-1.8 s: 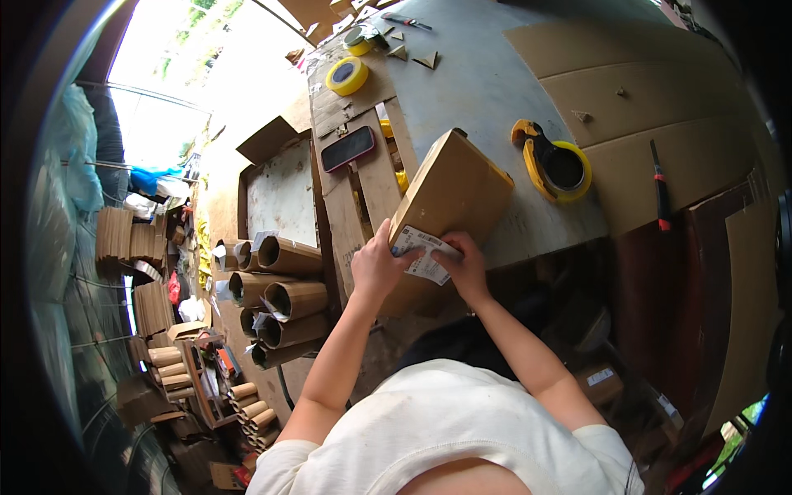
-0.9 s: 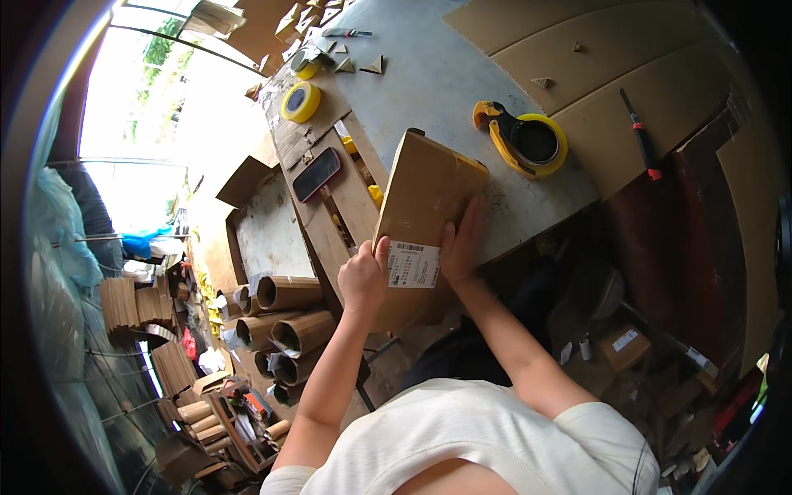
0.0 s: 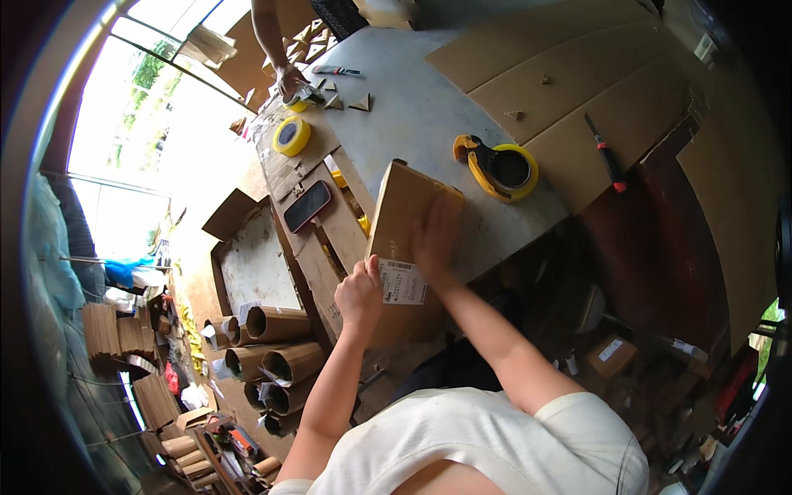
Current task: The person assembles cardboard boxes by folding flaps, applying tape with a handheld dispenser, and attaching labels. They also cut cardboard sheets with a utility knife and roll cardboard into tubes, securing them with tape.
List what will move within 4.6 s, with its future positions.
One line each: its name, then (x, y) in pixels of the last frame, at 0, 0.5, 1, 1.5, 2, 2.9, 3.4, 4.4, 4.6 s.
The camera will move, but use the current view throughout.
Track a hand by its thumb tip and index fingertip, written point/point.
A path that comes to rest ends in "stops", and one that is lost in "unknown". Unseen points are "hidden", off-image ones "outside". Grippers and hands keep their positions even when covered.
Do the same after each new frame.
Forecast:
triangular cardboard box: (410, 247) (394, 248) (392, 254) (358, 257) (387, 211) (385, 220) (377, 198) stops
yellow tape dispenser: (499, 168) (499, 168) (499, 168) (499, 168) (499, 168) (517, 160) (519, 201) (432, 239) (405, 219)
left hand: (372, 257)/(368, 273) (384, 268)/(357, 275) (387, 276)/(356, 279) (415, 327)/(386, 318) (338, 282)/(297, 240) (325, 206)/(309, 189) (283, 149)/(309, 184) (323, 86)/(331, 94) (352, 113)/(354, 117)
right hand: (417, 224)/(440, 198) (391, 192)/(402, 176) (398, 186)/(403, 187) (347, 176)/(343, 178) (403, 147)/(401, 112) (545, 195)/(539, 175) (604, 284)/(556, 206) (469, 301)/(456, 235) (439, 276)/(406, 215)

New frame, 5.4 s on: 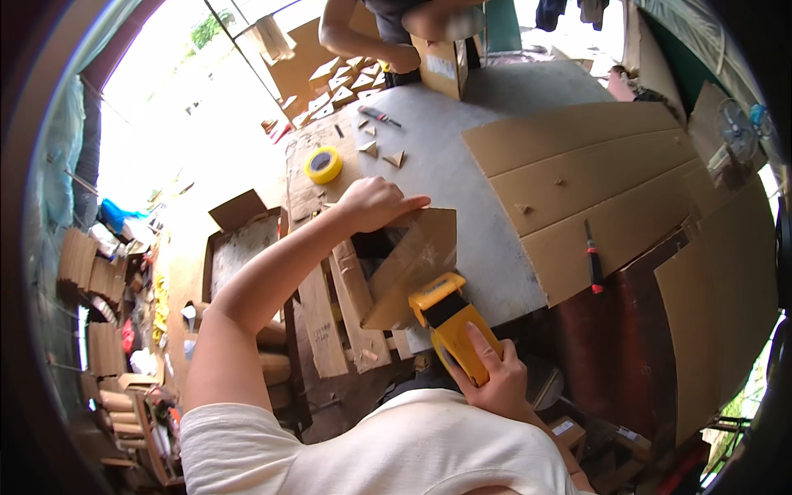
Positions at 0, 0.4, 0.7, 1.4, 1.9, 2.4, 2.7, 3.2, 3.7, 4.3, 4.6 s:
triangular cardboard box: (402, 264) (404, 270) (419, 261) (382, 261) (490, 417) (546, 471) (543, 444) (545, 428) hidden hidden hidden
yellow tape dispenser: (455, 332) (453, 317) (492, 339) (480, 251) (480, 251) (480, 251) (480, 251) (480, 251) (495, 260) (644, 326) (644, 326)
left hand: (418, 211)/(408, 210) (413, 202)/(382, 217) (411, 196)/(407, 186) (317, 222)/(326, 201) (522, 350)/(540, 332) (461, 384)/(468, 373) (407, 395)/(406, 386) (437, 418)/(431, 410) (425, 375)/(424, 368) (506, 281)/(505, 280) (531, 236)/(536, 219)
right hand: (454, 370)/(470, 328) (463, 334)/(448, 294) (468, 336)/(463, 319) (412, 259)/(383, 244) (457, 435)/(463, 440) (523, 458)/(517, 469) (525, 444)/(519, 451) (505, 416)/(505, 417) (470, 286)/(488, 276) (618, 351)/(636, 346) (624, 349)/(645, 341)

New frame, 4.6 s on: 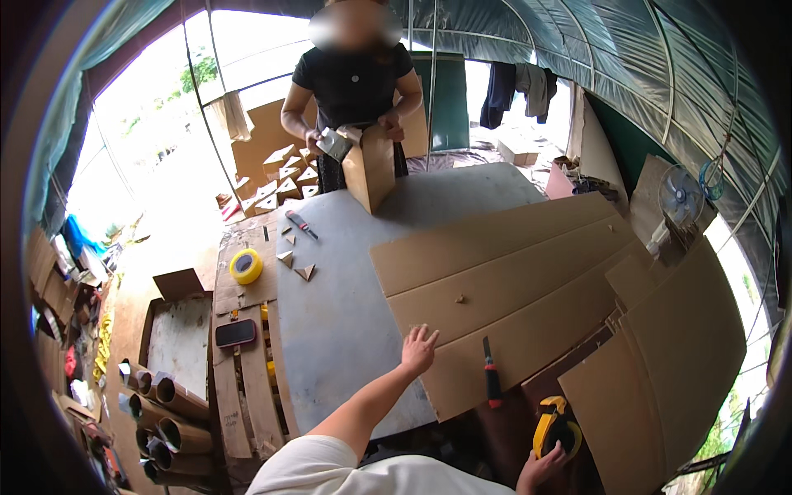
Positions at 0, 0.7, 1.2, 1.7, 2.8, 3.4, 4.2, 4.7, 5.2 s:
yellow tape dispenser: (556, 429) (558, 413) stops
red and black utility knife: (491, 377) (491, 377) (477, 370) (503, 377) (364, 380) (371, 402) (371, 402) (343, 402) (362, 389)
large creased cardboard sheet: (501, 291) (508, 293) (502, 298) (491, 285) (432, 313) (483, 322) (448, 323) (385, 333) (363, 344)
smartphone in red case: (235, 333) (235, 333) (235, 333) (235, 333) (244, 335) (425, 444) hidden hidden hidden
left hand: (430, 350)/(435, 334) (387, 441)/(384, 431) (431, 412)/(428, 405) (431, 375)/(428, 381) (240, 355)/(234, 324) (393, 443)/(412, 400) (346, 406)/(337, 409) (293, 423)/(291, 425) (203, 410)/(193, 403)
right hand: (534, 452)/(557, 443) (549, 436)/(571, 425) (483, 391)/(493, 372) (497, 362)/(501, 364) (366, 414)/(376, 396) (424, 468)/(452, 435) (446, 433)/(452, 419) (375, 409)/(370, 388) (386, 406)/(392, 384)

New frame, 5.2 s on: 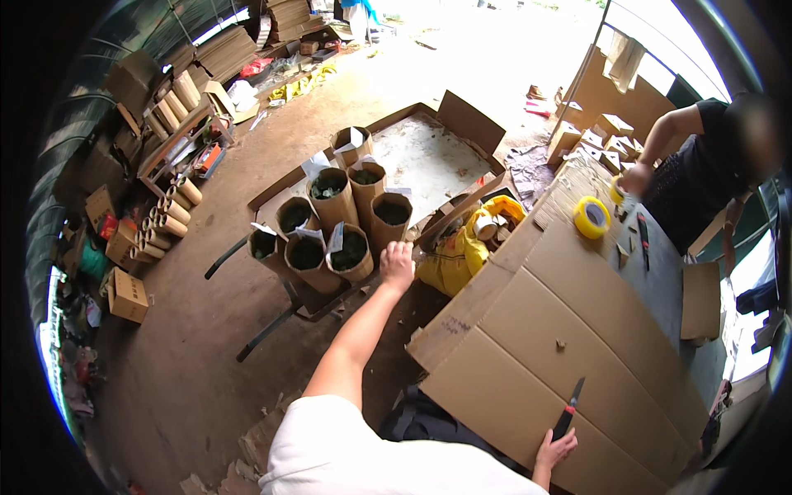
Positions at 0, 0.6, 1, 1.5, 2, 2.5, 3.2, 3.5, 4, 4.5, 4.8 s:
red and black utility knife: (567, 415) (567, 415) (567, 415) (567, 415) (567, 415) (567, 415) (567, 415) (573, 419) (582, 424) (644, 346) (638, 334)
cardboard tube with paper slip: (390, 223) (414, 149) (567, 140) (591, 159) stops
cardboard tube with taped end: (350, 252) (350, 252) (350, 252) (350, 252) (349, 249) (353, 215) (544, 331) (547, 338) (520, 336) (598, 281) (592, 278)
white paper label: (335, 238) (335, 238) (335, 238) (335, 238) (335, 238) (386, 243) (502, 255) (520, 244) (543, 231) (560, 221) (546, 235)
left hand: (414, 262)/(412, 247) (424, 119)/(422, 118) (580, 105)/(579, 100) (609, 145)/(609, 138) (385, 262)/(374, 252) (360, 222)/(356, 222) (503, 289)/(505, 282) (510, 296)/(509, 291) (488, 297)/(482, 291) (551, 258)/(549, 254) (554, 264)/(544, 253)
right hand: (550, 433)/(574, 428) (535, 396)/(552, 383) (518, 370)/(539, 355) (523, 375)/(542, 358) (537, 372)/(552, 356) (528, 369)/(542, 353) (580, 387)/(562, 375) (576, 394)/(578, 390) (575, 417)/(574, 420) (633, 344)/(630, 339) (638, 329)/(628, 324)

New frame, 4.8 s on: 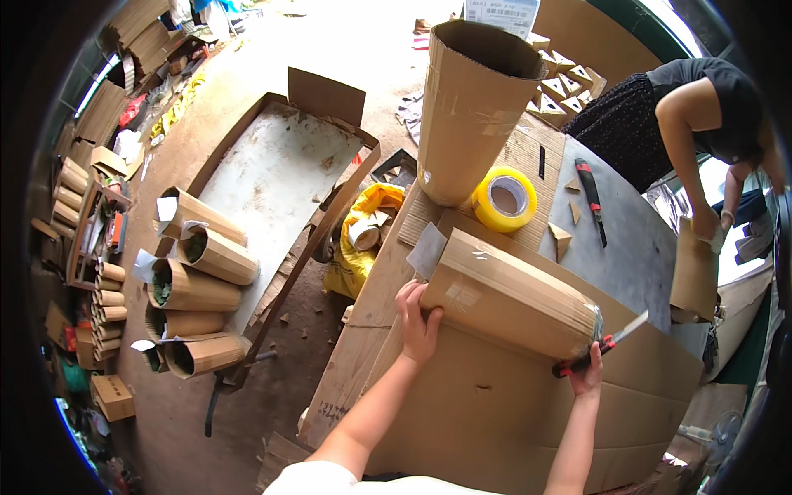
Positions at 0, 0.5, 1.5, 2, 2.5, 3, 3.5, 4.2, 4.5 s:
red and black utility knife: (596, 350) (588, 355) (592, 358) (599, 364) (579, 366) (516, 440) (574, 387) outside outside
cardboard tube with taped end: (512, 301) (498, 283) (505, 287) (522, 294) (501, 311) (526, 352) (494, 350) (465, 306) (462, 306)
white paper label: (427, 250) (416, 240) (424, 244) (446, 241) (445, 224) (604, 399) (567, 391) outside outside
left hand: (441, 303)/(425, 285) (429, 297)/(414, 280) (441, 300)/(423, 286) (451, 306)/(438, 282) (511, 379)/(489, 332) (464, 359)/(464, 307) (413, 340)/(407, 317) (401, 308)/(399, 290) (397, 310)/(405, 300)
right hand: (595, 344)/(583, 329) (592, 352)/(579, 335) (598, 357)/(584, 340) (600, 359)/(587, 351) (555, 367)/(553, 355) (500, 431)/(501, 429) (554, 395)/(567, 391) outside outside

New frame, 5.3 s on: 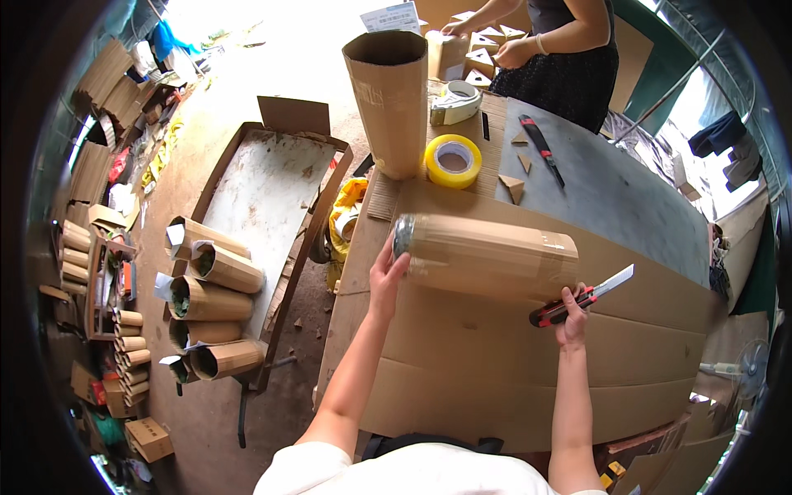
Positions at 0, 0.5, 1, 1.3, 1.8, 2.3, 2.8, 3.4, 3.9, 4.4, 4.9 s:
red and black utility knife: (579, 299) (565, 288) (555, 280) (554, 276) (562, 291) (555, 256) (555, 250) (556, 247) (560, 259) (559, 261) (564, 266)
cardboard tube with taped end: (486, 259) (487, 236) (476, 235) (469, 227) (465, 234) stops
left hand: (409, 256)/(397, 232) (418, 230)/(395, 209) (398, 232)/(389, 214) (511, 254)/(519, 220) (535, 210)/(532, 205) (535, 218)/(532, 215) (538, 219)/(534, 217) (542, 219)/(538, 217) (547, 217)/(543, 216) stops
right hand: (562, 291)/(573, 296) (555, 274)/(564, 278) (540, 271)/(553, 274) (539, 267)/(548, 276) (559, 287)/(563, 276) (555, 263)/(564, 241) (557, 258)/(562, 238) (561, 249)/(563, 225) (563, 258)/(563, 239) (563, 265)/(564, 242) (567, 265)/(567, 244)

